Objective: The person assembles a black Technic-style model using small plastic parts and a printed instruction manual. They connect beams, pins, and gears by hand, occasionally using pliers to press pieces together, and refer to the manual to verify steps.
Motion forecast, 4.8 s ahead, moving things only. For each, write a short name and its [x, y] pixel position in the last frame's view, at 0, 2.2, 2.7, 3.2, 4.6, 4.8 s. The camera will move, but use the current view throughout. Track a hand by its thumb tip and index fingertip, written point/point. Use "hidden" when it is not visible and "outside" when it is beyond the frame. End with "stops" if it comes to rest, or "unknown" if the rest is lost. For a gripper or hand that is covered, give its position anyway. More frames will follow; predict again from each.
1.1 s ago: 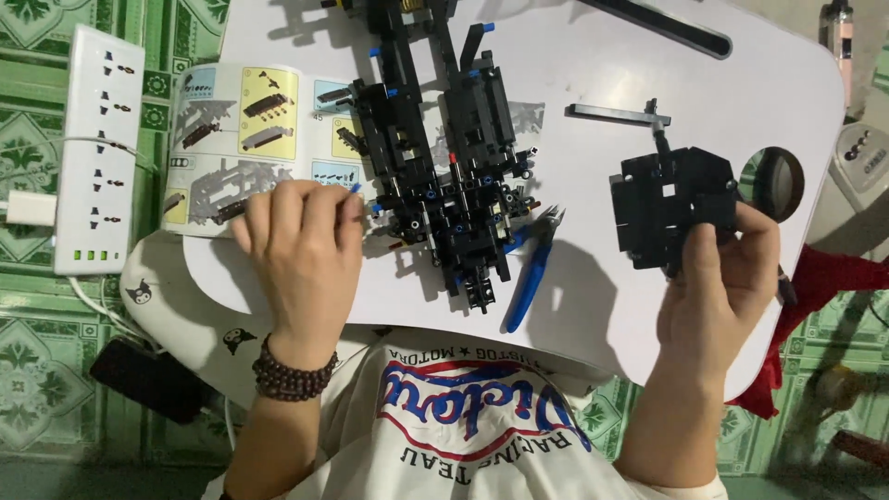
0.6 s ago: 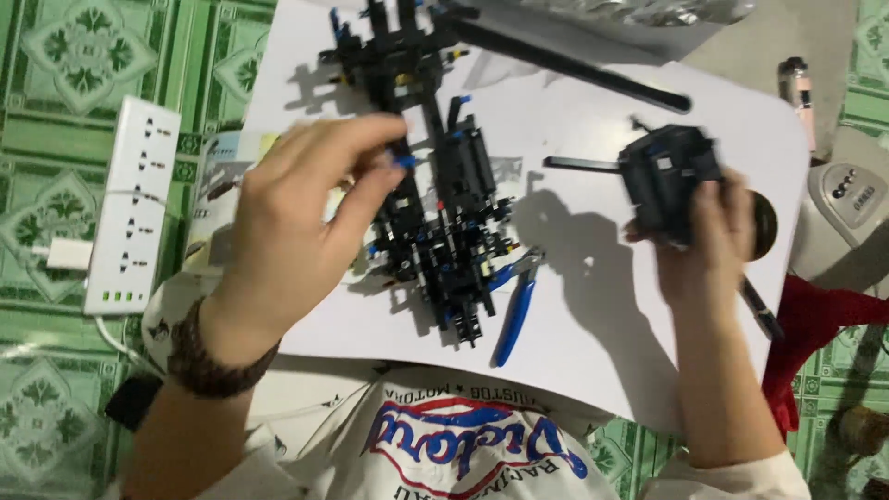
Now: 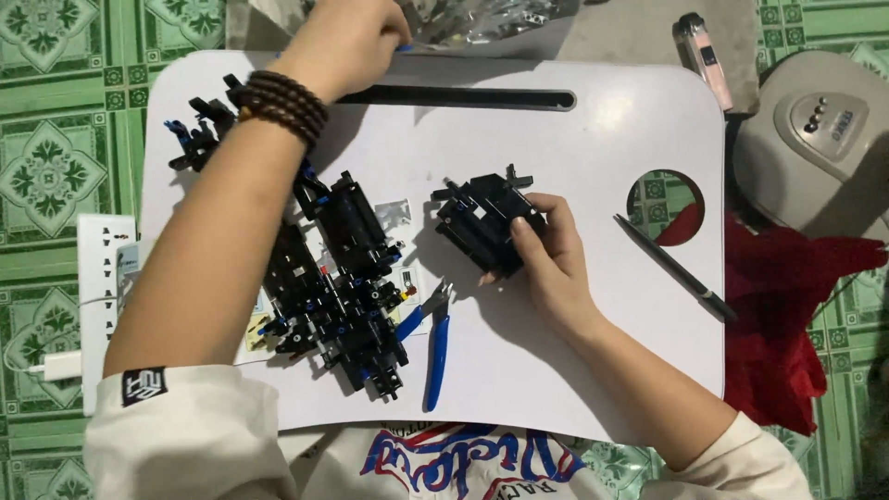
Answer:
black panel subassembly: [486, 222] [301, 335] [307, 336] [303, 334] [400, 273] [411, 275]
left hand: [396, 30]/[405, 41] [241, 385]/[235, 332] [243, 386]/[234, 337] [234, 381]/[226, 355] [285, 354]/[250, 299] [222, 350]/[202, 315]

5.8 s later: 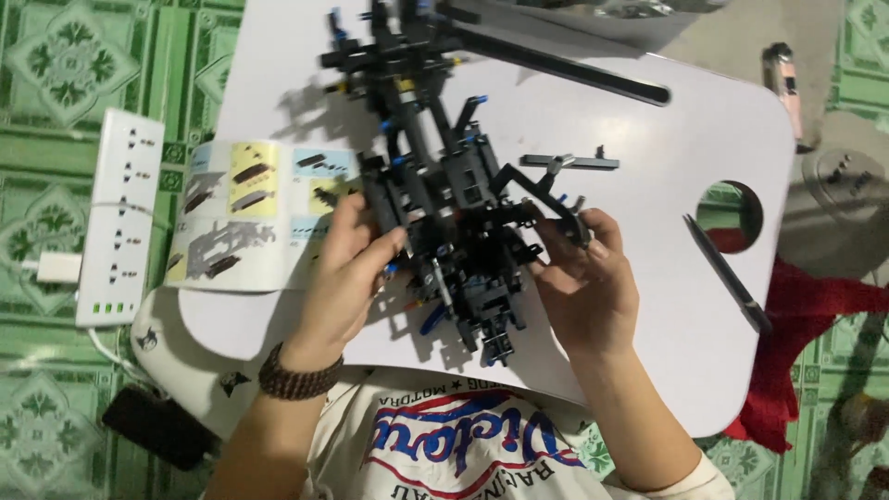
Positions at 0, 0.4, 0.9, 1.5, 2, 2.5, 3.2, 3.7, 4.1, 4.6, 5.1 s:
large black Technic chassis: [433, 174] [501, 156] [575, 130] [577, 143] [643, 205] [645, 166] stops
black panel subassembly: [558, 215] [641, 216] [694, 200] [689, 223] outside [745, 199] [659, 204] [650, 208] stops
dark straight beam with connector: [571, 162] [571, 162] hidden hidden [544, 164] [553, 149] stops
left hand: [405, 226]/[389, 201] [448, 224]/[436, 171] [525, 174]/[525, 139] [539, 193]/[535, 155] [600, 202]/[593, 171] [525, 171]/[535, 146] [283, 92]/[302, 75] [421, 246]/[417, 201] [419, 242]/[412, 188] [418, 236]/[416, 204] [418, 236]/[415, 204]
right hand: [587, 247]/[584, 220] [692, 249]/[678, 217] [734, 236]/[722, 203] [740, 253]/[719, 222] [884, 272]/outside [750, 238]/[782, 225] [667, 239]/[692, 221] [655, 245]/[679, 229] [658, 242]/[681, 225] [660, 237]/[678, 223] [677, 244]/[678, 227]

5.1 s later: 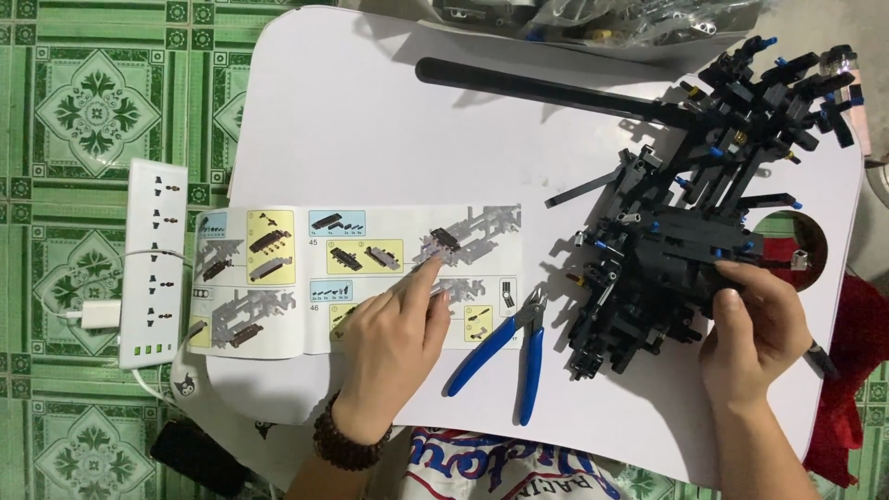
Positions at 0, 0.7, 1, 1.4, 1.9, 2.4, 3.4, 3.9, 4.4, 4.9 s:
left hand: [444, 296]/[439, 262] [445, 298]/[446, 264] [446, 298]/[450, 266] [446, 299]/[449, 264] [443, 298]/[454, 265] stops

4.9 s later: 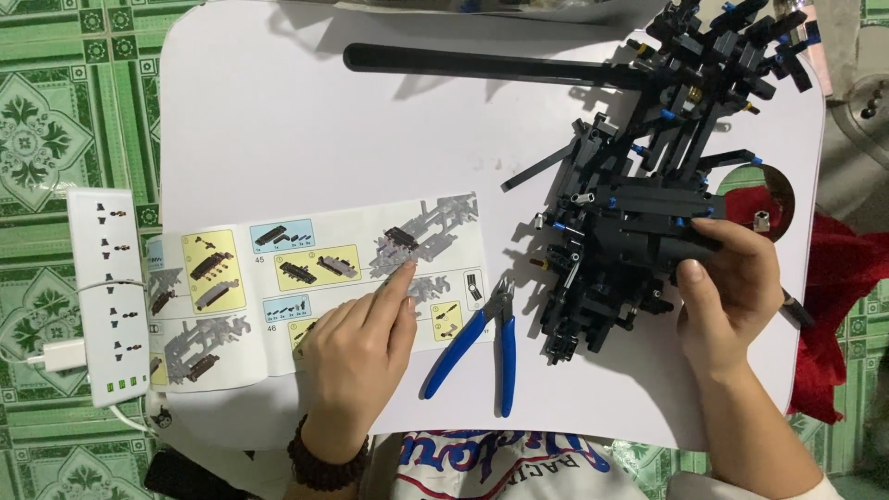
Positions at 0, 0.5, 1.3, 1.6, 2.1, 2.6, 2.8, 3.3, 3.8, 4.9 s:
black panel subassembly: [661, 222] [661, 223] [661, 222] [661, 223] [661, 223] [662, 222] [663, 222] [664, 223] [664, 223] [731, 208]
left hand: [409, 302]/[412, 267] [408, 301]/[411, 266] [409, 302]/[411, 266] [409, 303]/[411, 267] [410, 304]/[402, 281] [414, 307]/[411, 293] [415, 310]/[410, 291] [415, 309]/[413, 289] stops
right hand: [692, 262]/[704, 229] [692, 263]/[705, 229] [690, 264]/[705, 230] [692, 264]/[704, 229] [693, 264]/[706, 229] [694, 264]/[707, 230] [693, 264]/[707, 230] [692, 264]/[709, 231] [693, 264]/[709, 229] [777, 253]/[777, 213]

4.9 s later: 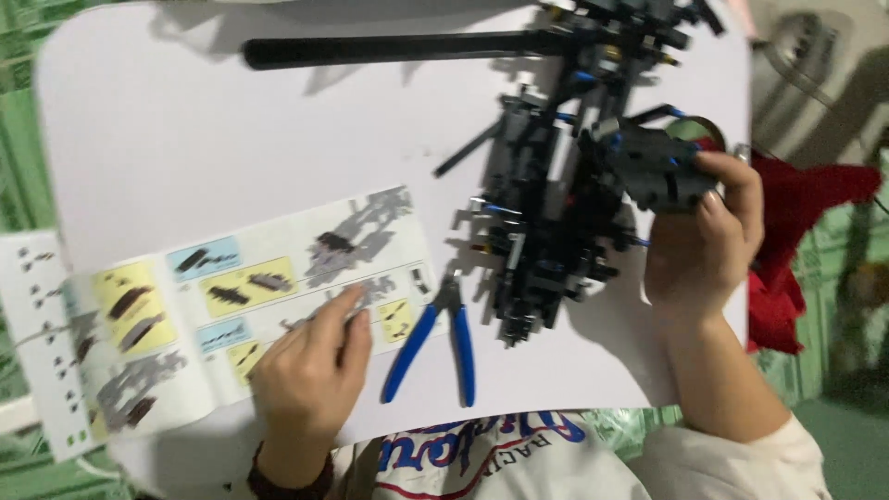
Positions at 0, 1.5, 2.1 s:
black panel subassembly: [658, 167] [709, 163] [701, 163]
right hand: [705, 206]/[703, 165] [786, 176]/[746, 213] [771, 176]/[738, 201]

